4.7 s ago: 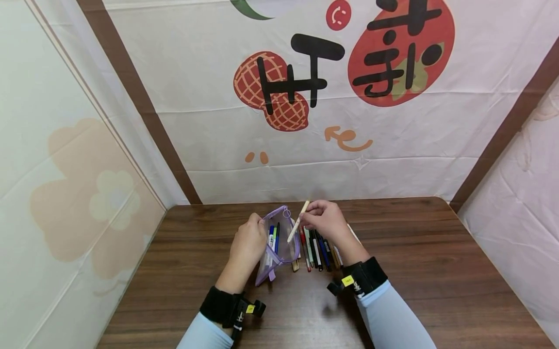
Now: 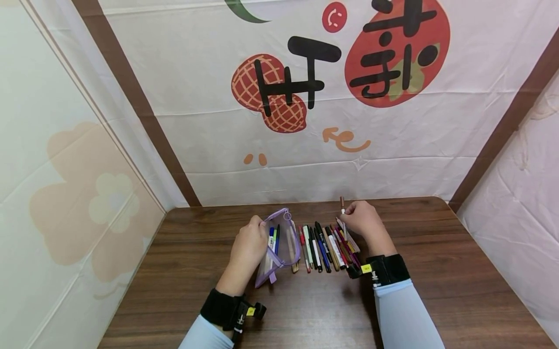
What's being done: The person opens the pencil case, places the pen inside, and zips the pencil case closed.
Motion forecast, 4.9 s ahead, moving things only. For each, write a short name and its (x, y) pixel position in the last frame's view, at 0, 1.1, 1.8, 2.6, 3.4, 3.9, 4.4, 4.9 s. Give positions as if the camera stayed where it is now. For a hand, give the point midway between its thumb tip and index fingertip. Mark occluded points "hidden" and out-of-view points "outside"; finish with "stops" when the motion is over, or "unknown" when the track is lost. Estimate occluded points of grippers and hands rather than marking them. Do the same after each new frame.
white pen with brown cap: (343, 218) (285, 236) hidden hidden hidden hidden hidden hidden
right hand: (332, 217) (275, 231) (270, 238) (307, 218) (332, 225) (333, 230) stops

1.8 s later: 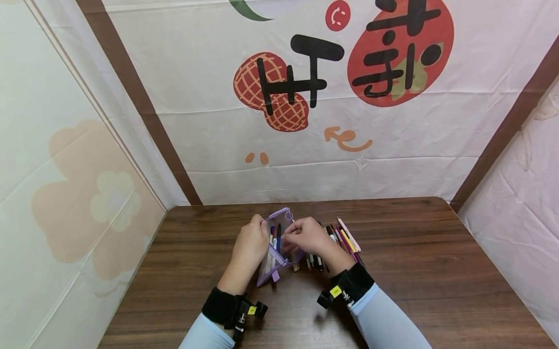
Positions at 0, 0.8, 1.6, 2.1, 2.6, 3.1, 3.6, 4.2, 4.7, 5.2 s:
pale pink pen: (349, 235) (349, 235) (349, 235) (349, 235) (349, 235) (347, 234) (347, 230) (333, 221) (310, 216) (288, 234)
right hand: (271, 237) (308, 218) (333, 224) (334, 229) (334, 230) (335, 231) (335, 231) (321, 212) (301, 211) (278, 230)

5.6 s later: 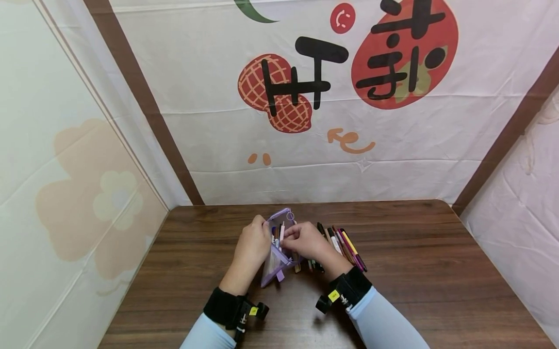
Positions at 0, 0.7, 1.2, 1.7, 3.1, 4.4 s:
right hand: (269, 241) (291, 225) (311, 220) (326, 220) (338, 237) (339, 236)

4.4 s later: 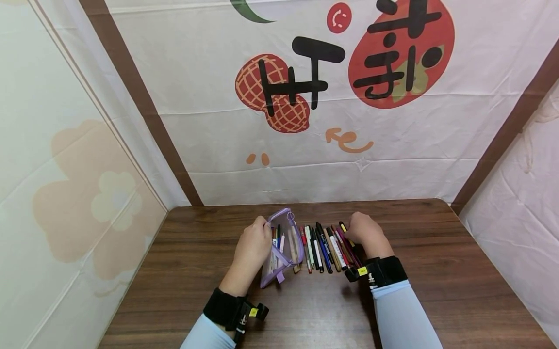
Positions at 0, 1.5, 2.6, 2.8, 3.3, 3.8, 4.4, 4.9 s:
yellow and black pen: (349, 239) (303, 224) (282, 244) stops
right hand: (338, 236) (294, 217) (288, 229) (302, 224) (325, 231) (335, 238) stops

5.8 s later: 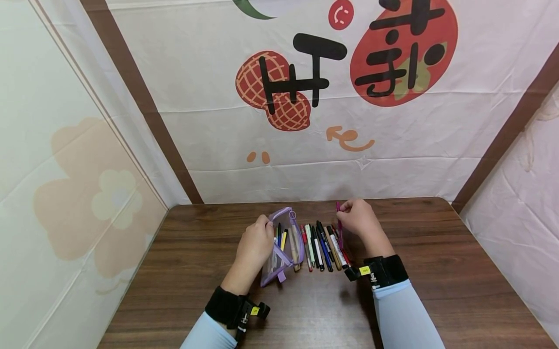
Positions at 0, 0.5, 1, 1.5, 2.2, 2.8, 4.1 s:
magenta pen: (339, 225) (312, 216) (287, 233) hidden hidden hidden hidden
right hand: (328, 213) (304, 208) (277, 227) (273, 234) (307, 218) (325, 226) (331, 232)

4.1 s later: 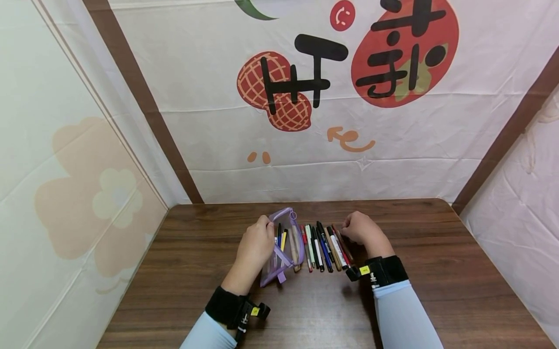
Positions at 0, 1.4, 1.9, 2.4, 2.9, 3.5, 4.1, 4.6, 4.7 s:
brown pen: (344, 246) (337, 223) (303, 223) (285, 236) hidden hidden hidden hidden hidden
right hand: (331, 233) (327, 213) (297, 213) (275, 232) (278, 231) (307, 222) (326, 233) stops

